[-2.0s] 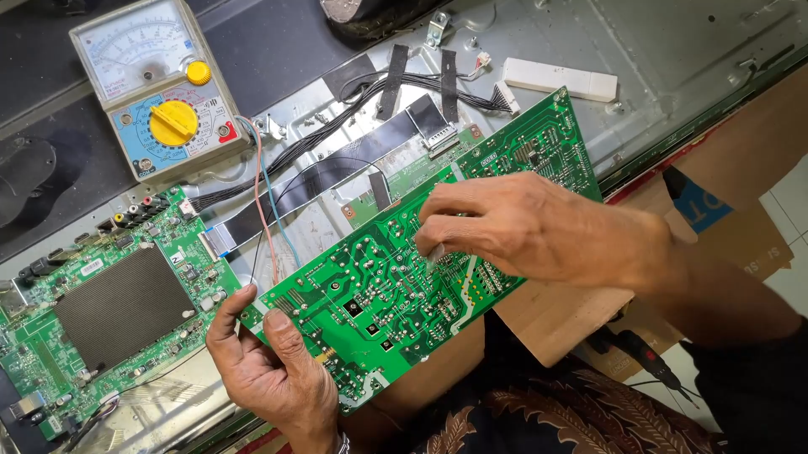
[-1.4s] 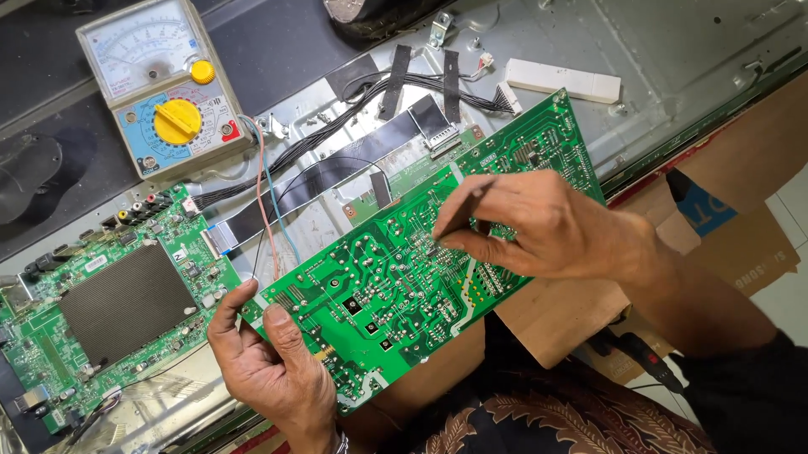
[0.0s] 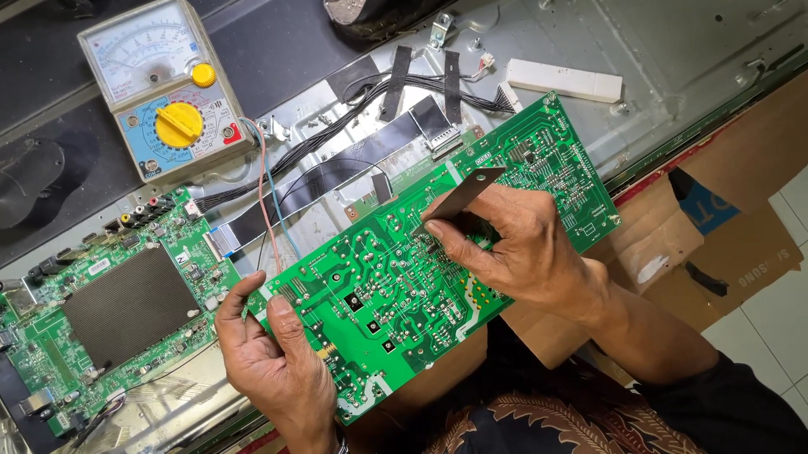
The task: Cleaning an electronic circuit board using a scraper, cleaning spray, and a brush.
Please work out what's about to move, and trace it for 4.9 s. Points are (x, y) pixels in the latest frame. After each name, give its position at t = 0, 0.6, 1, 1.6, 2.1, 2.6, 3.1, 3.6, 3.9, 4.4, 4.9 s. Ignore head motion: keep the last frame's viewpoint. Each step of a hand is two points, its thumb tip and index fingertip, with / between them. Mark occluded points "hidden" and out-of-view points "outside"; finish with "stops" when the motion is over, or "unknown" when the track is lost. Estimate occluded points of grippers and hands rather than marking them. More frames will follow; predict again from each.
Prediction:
metal scraper blade: (460, 198) (454, 196) (456, 195) (460, 190) (455, 193) (464, 187) (569, 171) (566, 194) (539, 200) (533, 215) (535, 216)
right hand: (434, 225)/(431, 218) (428, 224)/(430, 220) (430, 224)/(430, 219) (433, 222)/(433, 218) (426, 224)/(429, 220) (431, 216)/(435, 210) (527, 204)/(519, 192) (525, 220)/(523, 209) (503, 228)/(498, 221) (497, 233)/(498, 229) (498, 232)/(496, 230)

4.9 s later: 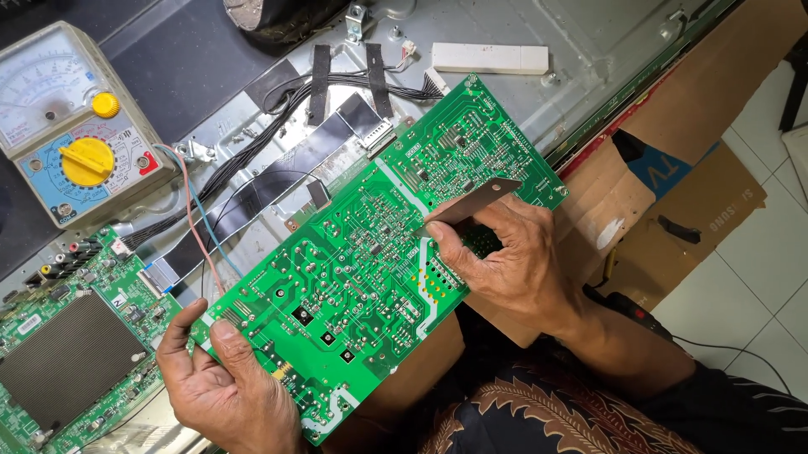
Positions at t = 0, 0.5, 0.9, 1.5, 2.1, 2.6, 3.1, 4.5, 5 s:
metal scraper blade: (470, 203) (471, 204) (473, 213) (448, 163) (445, 170) (474, 208) (474, 215) (476, 220) (475, 222)
right hand: (435, 224)/(434, 222) (436, 225)/(435, 223) (436, 235)/(435, 230) (419, 191)/(420, 190) (415, 198)/(414, 193) (439, 228)/(438, 223) (439, 234)/(438, 224) (438, 234)/(437, 229) (436, 238)/(438, 233)

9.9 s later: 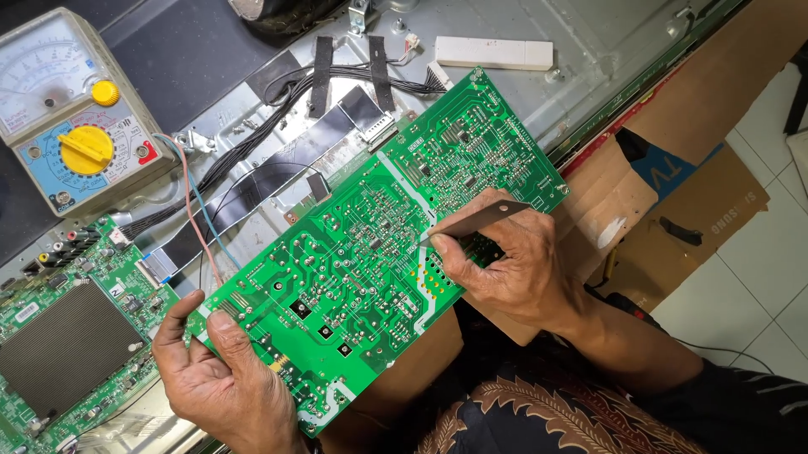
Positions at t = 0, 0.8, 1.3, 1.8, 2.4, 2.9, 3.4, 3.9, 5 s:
metal scraper blade: (476, 221) (481, 216) (463, 229) (460, 262) (453, 258) (452, 252) (450, 250) (451, 245) (445, 230)
right hand: (438, 239)/(434, 236) (437, 232)/(439, 225) (430, 252)/(427, 246) (433, 299)/(432, 290) (428, 298)/(430, 289) (427, 289)/(426, 278) (424, 289)/(425, 278) (424, 280)/(429, 268) (413, 262)/(417, 261)

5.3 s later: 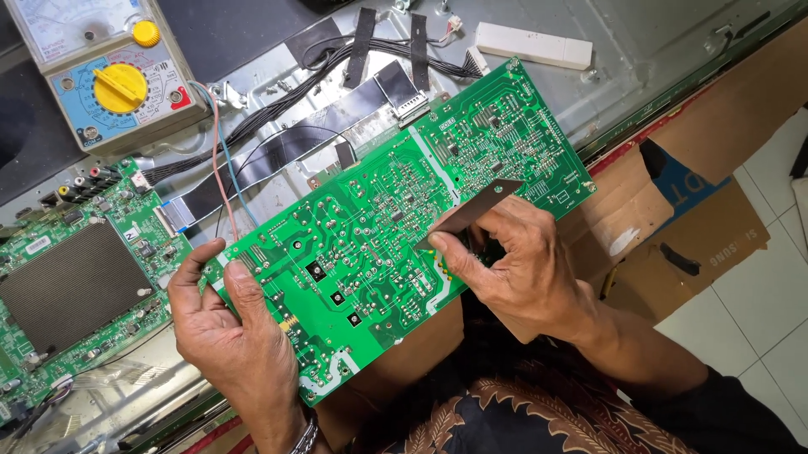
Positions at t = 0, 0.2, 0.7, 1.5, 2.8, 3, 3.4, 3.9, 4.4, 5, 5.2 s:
metal scraper blade: (470, 212) (471, 210) (472, 211) (471, 213) (481, 233) (480, 235) (485, 244) (484, 245) (489, 245) (511, 210) (587, 181)
right hand: (434, 236)/(438, 237) (436, 234)/(439, 239) (434, 235)/(439, 241) (433, 236)/(436, 241) (453, 268)/(457, 264) (450, 270)/(455, 265) (453, 276)/(457, 273) (455, 274)/(458, 274) (455, 272)/(458, 272) (468, 238)/(471, 227) (535, 198)/(534, 191)

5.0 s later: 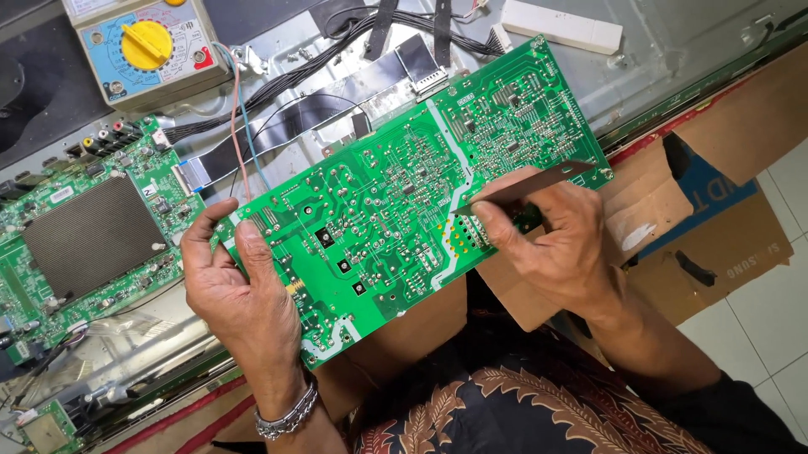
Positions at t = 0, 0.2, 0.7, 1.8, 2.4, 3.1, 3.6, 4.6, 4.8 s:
long green circuit board: (408, 204) (407, 212) (411, 188) (379, 226) (380, 227) (380, 228) (320, 237) (384, 229) (377, 221)
metal scraper blade: (524, 188) (605, 163) (681, 91) (513, 147) (459, 157) (459, 158) (560, 80) (519, 293) (523, 292)
left hand: (244, 223)/(236, 206) (245, 227)/(229, 207) (233, 239)/(205, 224) (221, 268)/(203, 249) (220, 270)/(201, 249) (218, 269)/(203, 251) (119, 268)/(110, 240) (395, 18)/(362, 6) (302, 129)/(229, 54)
right hand: (478, 213)/(482, 203) (550, 178)/(550, 172) (632, 110)/(617, 106) (469, 174)/(468, 160) (427, 181)/(427, 177) (426, 184)/(430, 178) (514, 112)/(513, 103) (495, 325)/(485, 327) (501, 327)/(490, 326)

